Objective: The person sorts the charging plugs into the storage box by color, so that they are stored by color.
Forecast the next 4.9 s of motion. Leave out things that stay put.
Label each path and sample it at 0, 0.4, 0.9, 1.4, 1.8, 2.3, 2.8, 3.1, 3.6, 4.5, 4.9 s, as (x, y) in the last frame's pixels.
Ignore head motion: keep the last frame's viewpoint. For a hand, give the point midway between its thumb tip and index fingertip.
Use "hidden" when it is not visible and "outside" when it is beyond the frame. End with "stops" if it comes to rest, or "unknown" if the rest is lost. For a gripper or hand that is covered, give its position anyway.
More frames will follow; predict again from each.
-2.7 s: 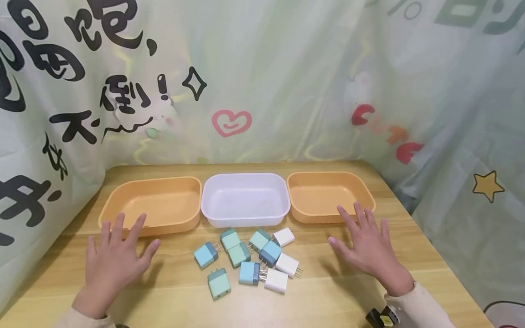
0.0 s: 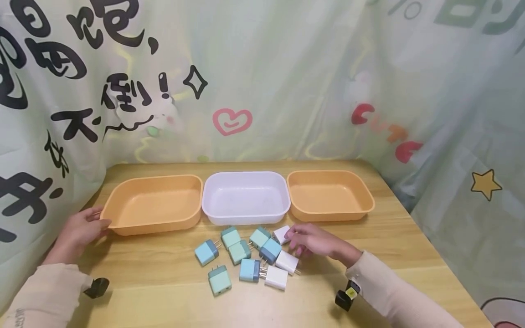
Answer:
white charging plug: (287, 262) (287, 262) (286, 262) (285, 262) (285, 261) (290, 256) (285, 245) (282, 239) (274, 231) (242, 211) (227, 205)
right hand: (291, 240) (288, 248) (288, 258) (289, 262) (290, 263) (290, 257) (286, 246) (282, 241) (273, 232) (241, 212) (226, 206)

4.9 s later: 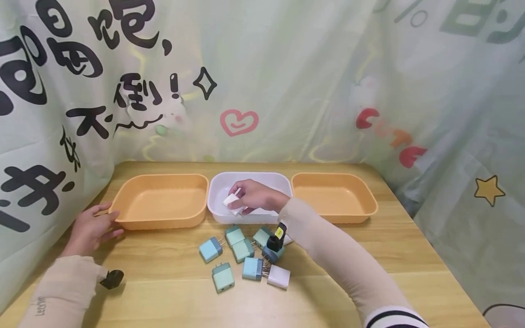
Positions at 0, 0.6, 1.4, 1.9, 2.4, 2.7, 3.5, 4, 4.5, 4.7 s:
white charging plug: (233, 203) (207, 200) (179, 198) (178, 201) (179, 206) (180, 209) (184, 206) stops
right hand: (232, 204) (207, 198) (181, 196) (187, 202) (187, 204) (185, 205) (204, 184) (246, 191) (279, 212) (287, 218)

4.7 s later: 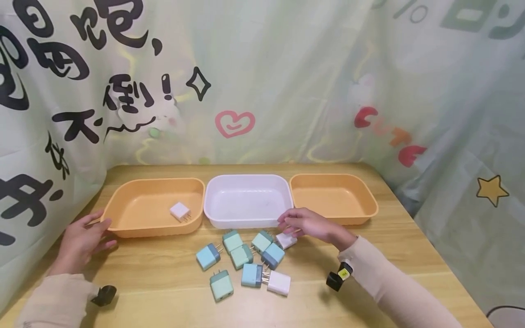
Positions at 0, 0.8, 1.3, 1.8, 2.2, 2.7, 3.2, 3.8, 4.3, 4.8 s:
white charging plug: (286, 240) (285, 239) (287, 241) (290, 241) (292, 245) (292, 243) (288, 238) (279, 233) (265, 224) (248, 216)
right hand: (286, 222) (287, 233) (288, 240) (290, 242) (291, 244) (291, 241) (287, 236) (278, 229) (264, 221) (247, 213)

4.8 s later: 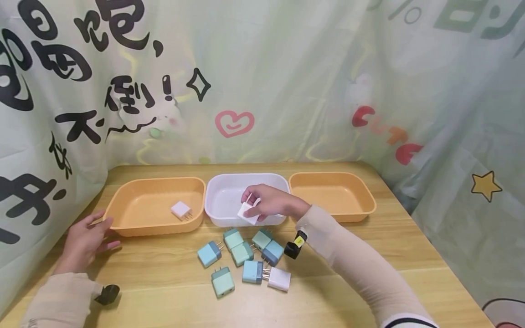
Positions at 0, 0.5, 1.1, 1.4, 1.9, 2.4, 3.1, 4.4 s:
white charging plug: (249, 212) (231, 207) (210, 203) (201, 202) (183, 203) (172, 212) (166, 215) (168, 218)
right hand: (247, 211) (229, 205) (209, 201) (200, 199) (184, 200) (173, 209) (168, 217) (171, 206)

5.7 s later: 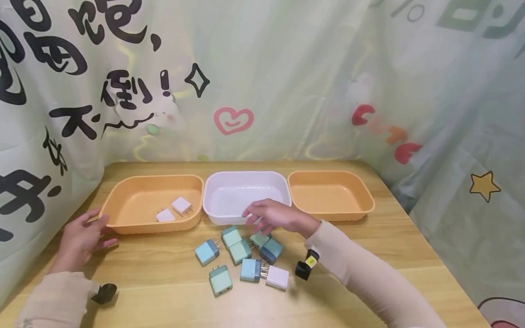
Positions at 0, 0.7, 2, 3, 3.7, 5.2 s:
white charging plug: (277, 278) (277, 278) (277, 278) (280, 279) (275, 266) (256, 231)
right hand: (249, 215) (279, 252) (281, 276) (283, 283) (276, 268) (256, 232)

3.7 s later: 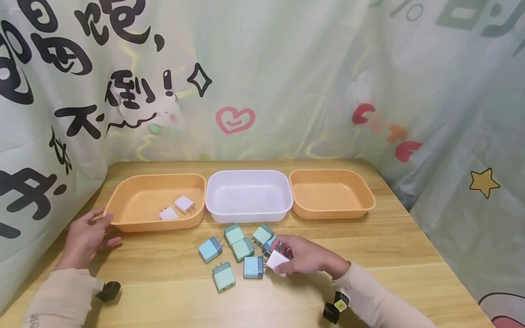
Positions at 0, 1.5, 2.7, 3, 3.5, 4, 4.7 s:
white charging plug: (277, 262) (258, 228) (223, 207) (215, 203) (202, 197) (185, 196) (169, 212)
right hand: (278, 265) (258, 229) (224, 209) (216, 205) (202, 198) (185, 196) (170, 216)

